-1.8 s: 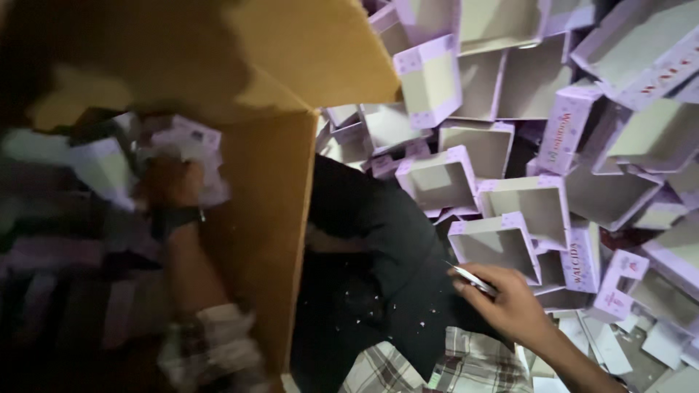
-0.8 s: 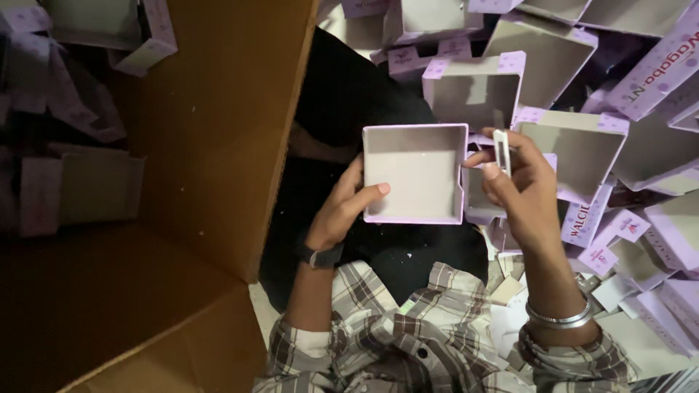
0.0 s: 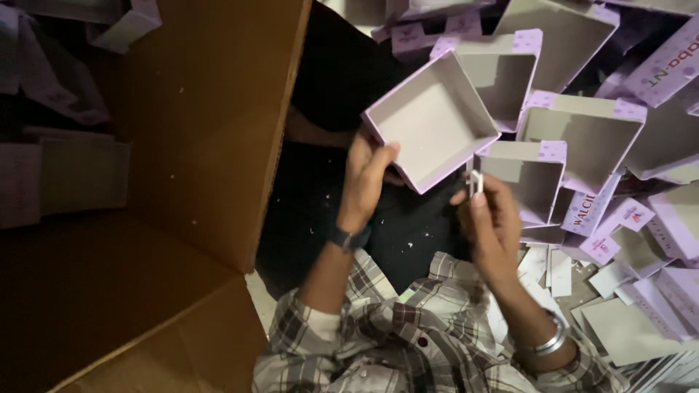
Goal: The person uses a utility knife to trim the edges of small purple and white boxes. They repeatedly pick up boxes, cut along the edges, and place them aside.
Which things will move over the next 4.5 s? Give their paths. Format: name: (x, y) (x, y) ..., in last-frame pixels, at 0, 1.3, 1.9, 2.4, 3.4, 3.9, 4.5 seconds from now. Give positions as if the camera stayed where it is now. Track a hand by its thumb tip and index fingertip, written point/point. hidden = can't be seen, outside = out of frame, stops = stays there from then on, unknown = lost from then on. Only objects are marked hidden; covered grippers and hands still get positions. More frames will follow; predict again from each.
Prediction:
white utility knife: (475, 183) (446, 192) (451, 221) (448, 227) (494, 235) (468, 207) (472, 219)
purple and white box: (431, 120) (435, 137) (430, 142) (429, 145) (434, 144) (437, 156) (443, 163)
left hand: (392, 145)/(392, 127) (407, 144)/(397, 131) (397, 145)/(389, 127) (398, 147)/(388, 131) (401, 153)/(389, 135) (410, 161)/(397, 148) (414, 168)/(401, 151)
right hand: (474, 196)/(468, 175) (456, 205)/(451, 165) (462, 248)/(455, 205) (456, 254)/(450, 210) (493, 246)/(479, 216) (454, 215)/(470, 174) (459, 241)/(471, 173)

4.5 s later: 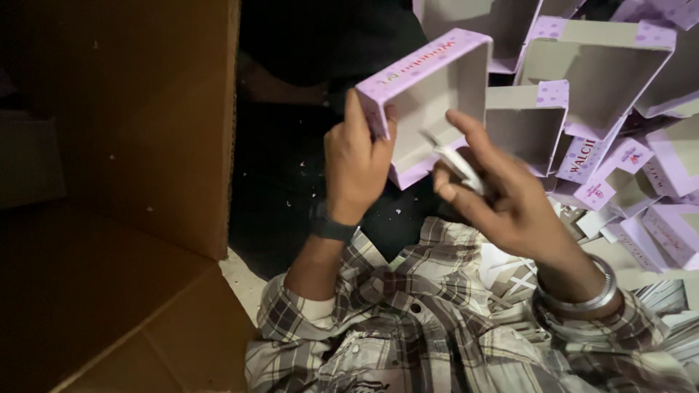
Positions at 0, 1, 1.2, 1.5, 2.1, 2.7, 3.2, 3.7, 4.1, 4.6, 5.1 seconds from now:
white utility knife: (459, 166) (456, 183) (528, 141) (447, 82) (393, 91) (443, 72) (423, 107) (433, 111) (430, 100) (429, 90) (444, 109)
left hand: (392, 114)/(376, 96) (389, 108)/(371, 89) (390, 114)/(379, 99) (400, 133)/(390, 113) (396, 132)/(386, 109) (402, 129)/(389, 108) (404, 125)/(392, 98) stops
right hand: (446, 193)/(456, 113) (454, 211)/(440, 159) (510, 157)/(516, 109) (451, 105)/(452, 44) (418, 125)/(400, 63) (452, 104)/(454, 34) (434, 150)/(426, 90) (443, 152)/(438, 93) (443, 145)/(435, 82) (445, 136)/(433, 67) (458, 125)/(434, 80)

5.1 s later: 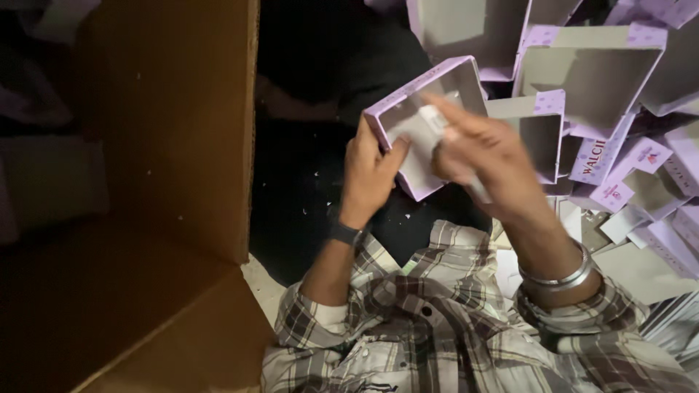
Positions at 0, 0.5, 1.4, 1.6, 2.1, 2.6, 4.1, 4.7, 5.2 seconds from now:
white utility knife: (435, 122) (492, 65) (493, 112) (471, 138) (486, 105) (546, 51) (415, 150) (433, 176) (432, 177)
purple and white box: (426, 126) (433, 151) hidden hidden hidden hidden hidden hidden hidden
purple and white box: hidden hidden hidden hidden outside (447, 49) (407, 97) stops
left hand: (406, 136)/(393, 116) (400, 152)/(405, 120) outside outside (320, 64)/(306, 65) (346, 107)/(298, 61) (365, 87)/(348, 68) (352, 89)/(339, 68) (357, 89)/(341, 64)
right hand: (448, 136)/(424, 97) (477, 99)/(480, 62) (467, 128)/(462, 114) (445, 153)/(439, 138) (453, 113)/(451, 92) (508, 80)/(510, 51) (432, 171)/(422, 133) (444, 200)/(436, 161) (442, 206)/(431, 165)

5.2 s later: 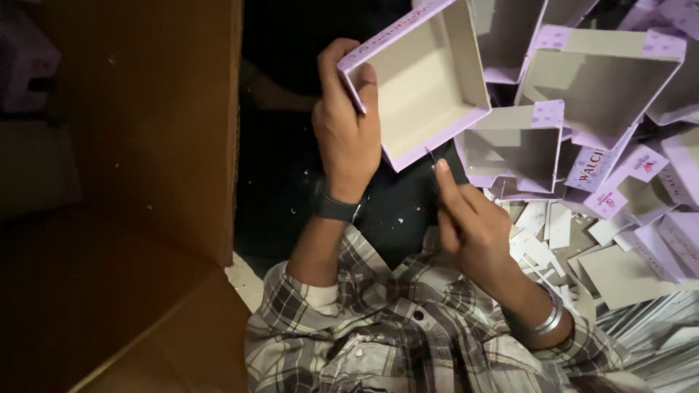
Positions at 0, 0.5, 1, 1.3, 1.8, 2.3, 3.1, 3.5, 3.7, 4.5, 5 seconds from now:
white utility knife: (438, 172) (443, 175) (440, 176) (436, 168) (435, 174) (459, 187) (390, 91) (400, 65) (444, 76) (413, 108) (426, 118)
purple and white box: (415, 81) (416, 86) (417, 88) (417, 86) (414, 87) (413, 89) (441, 101) (442, 103) (424, 125) (436, 113) (436, 117)
left hand: (367, 72)/(352, 42) (365, 76)/(350, 48) (369, 76)/(354, 46) (375, 76)/(360, 48) (369, 73)/(355, 50) (369, 77)/(357, 52) (398, 120)/(379, 84) (397, 128)/(387, 86) (396, 124)/(382, 89) (397, 120)/(384, 86) (395, 118)/(380, 86)
right hand: (445, 204)/(439, 160) (453, 205)/(450, 162) (451, 201)/(447, 157) (448, 203)/(441, 155) (446, 209)/(441, 160) (465, 202)/(454, 160) (427, 117)/(410, 53) (427, 119)/(411, 48) (451, 116)/(450, 44) (431, 154)/(415, 102) (438, 152)/(427, 102)

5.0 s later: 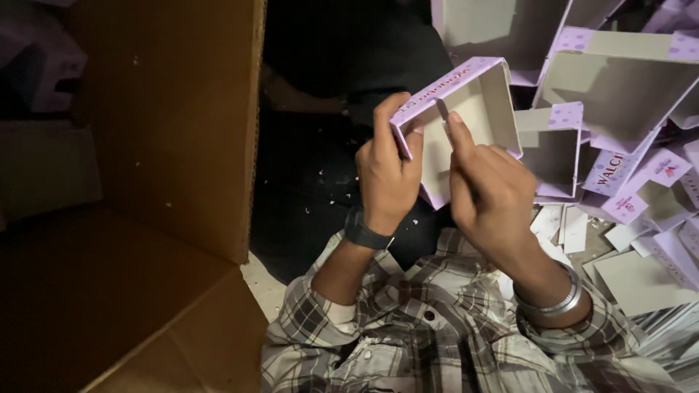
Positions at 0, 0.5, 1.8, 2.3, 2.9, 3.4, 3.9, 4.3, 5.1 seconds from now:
white utility knife: (449, 128) (447, 128) hidden (656, 29) (515, 135) (537, 148) (573, 78) (478, 158) (461, 158)
purple and white box: (458, 126) (456, 127) outside hidden hidden hidden hidden hidden hidden
purple and white box: outside outside outside outside outside (486, 120) (467, 89) (448, 108) (454, 110)
left hand: (416, 126)/(402, 93) (415, 127)/(402, 95) (509, 155)/(494, 32) (389, 223)/(366, 193) outside (385, 143)/(386, 129) (408, 114)/(410, 108) (409, 113)/(400, 105) (415, 121)/(406, 103)
right hand: (460, 161)/(451, 113) (456, 164)/(448, 110) outside (638, 66)/(611, 55) (502, 151)/(492, 132) (578, 125)/(525, 83) (560, 104)/(580, 55) (471, 180)/(475, 137) (472, 187)/(469, 148)

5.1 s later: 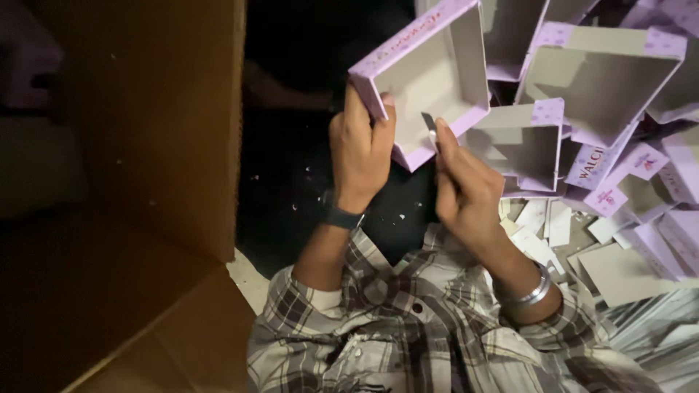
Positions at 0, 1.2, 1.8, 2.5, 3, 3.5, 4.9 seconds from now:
white utility knife: (434, 138) (444, 181) (442, 169) (438, 166) (433, 164) (483, 176) (427, 70)
purple and white box: (421, 82) (413, 88) (416, 88) (415, 90) (418, 91) (410, 87) (427, 117)
left hand: (388, 100)/(379, 85) (379, 95)/(371, 78) (380, 96)/(374, 89) (381, 92)/(374, 78) (383, 95)/(375, 84) (375, 94)/(370, 78) (410, 136)/(385, 121)
right hand: (446, 168)/(440, 127) (443, 209)/(434, 161) (454, 205)/(449, 160) (446, 196)/(444, 152) (446, 199)/(437, 151) (488, 186)/(474, 141) (443, 113)/(433, 46)

